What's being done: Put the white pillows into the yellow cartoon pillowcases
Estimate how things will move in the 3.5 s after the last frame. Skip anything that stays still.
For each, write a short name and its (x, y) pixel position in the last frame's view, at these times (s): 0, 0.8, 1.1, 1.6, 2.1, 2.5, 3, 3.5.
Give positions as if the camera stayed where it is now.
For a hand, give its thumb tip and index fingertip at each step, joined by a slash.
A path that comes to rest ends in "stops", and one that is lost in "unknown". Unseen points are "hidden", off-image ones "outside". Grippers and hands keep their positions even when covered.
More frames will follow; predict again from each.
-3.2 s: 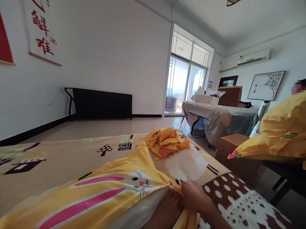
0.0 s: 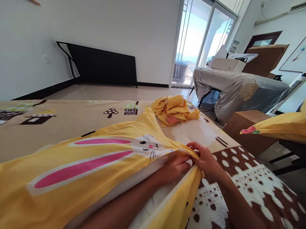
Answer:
left hand: (192, 165)/(201, 165) (192, 163)/(195, 167) (195, 166)/(197, 173) (190, 160)/(193, 164) unknown
right hand: (192, 157)/(186, 149) (187, 153)/(186, 145) (186, 155)/(184, 147) (187, 154)/(184, 146) (186, 157)/(182, 149) (184, 158)/(180, 149) (185, 155)/(183, 147) (188, 147)/(184, 143)

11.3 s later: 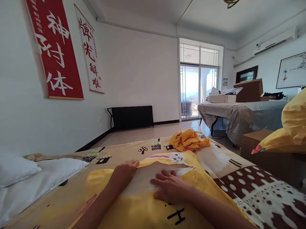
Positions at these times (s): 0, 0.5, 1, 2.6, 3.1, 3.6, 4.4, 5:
yellow bunny pillowcase: (153, 200) (148, 206) (149, 203) (146, 192) (155, 183) (161, 176) (160, 176) (159, 184)
white pillow: (146, 178) (154, 180) (162, 181) (147, 166) (146, 177) (143, 175) (151, 173) (157, 171)
left hand: (133, 167)/(135, 170) (127, 204)/(133, 207) (122, 197)/(123, 204) (95, 165)/(102, 162) unknown
right hand: (154, 199)/(151, 186) (161, 189)/(157, 184) (185, 168)/(184, 168) (192, 150)/(191, 148) (190, 167)/(190, 167) (191, 160)/(191, 164) (191, 155)/(190, 159) (191, 159)/(191, 163)

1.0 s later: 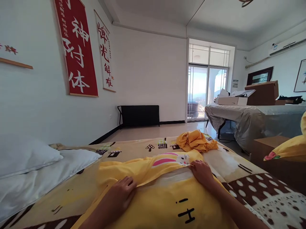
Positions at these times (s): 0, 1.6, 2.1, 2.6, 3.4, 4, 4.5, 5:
yellow bunny pillowcase: (158, 196) (156, 185) (163, 178) (169, 172) (168, 172) (167, 180) (146, 186) (150, 193)
white pillow: (170, 177) (156, 161) (155, 172) (152, 169) (160, 168) (166, 167) (148, 172) (158, 171)
left hand: (134, 188)/(135, 193) (111, 156)/(116, 154) unknown
right hand: (192, 167)/(191, 167) (200, 150)/(199, 148) (197, 166)/(198, 166) (199, 159)/(198, 164) (199, 154)/(198, 158) (199, 159)/(198, 162) (175, 172)/(173, 172) (115, 188)/(114, 191)

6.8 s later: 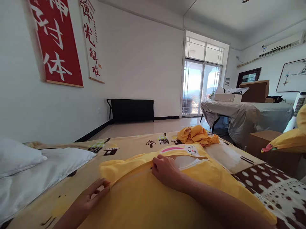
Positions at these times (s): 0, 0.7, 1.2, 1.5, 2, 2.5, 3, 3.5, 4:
yellow bunny pillowcase: (165, 194) (168, 176) (179, 163) (179, 164) (178, 167) (176, 169) (174, 171) (177, 170) (177, 174)
right hand: (156, 167)/(156, 169) (189, 161)/(190, 167) (190, 162)/(190, 166) (191, 161)/(189, 165) (199, 154)/(198, 158) (201, 158)/(201, 161) (210, 157)/(212, 158) (206, 158)/(203, 157) (211, 160)/(208, 159)

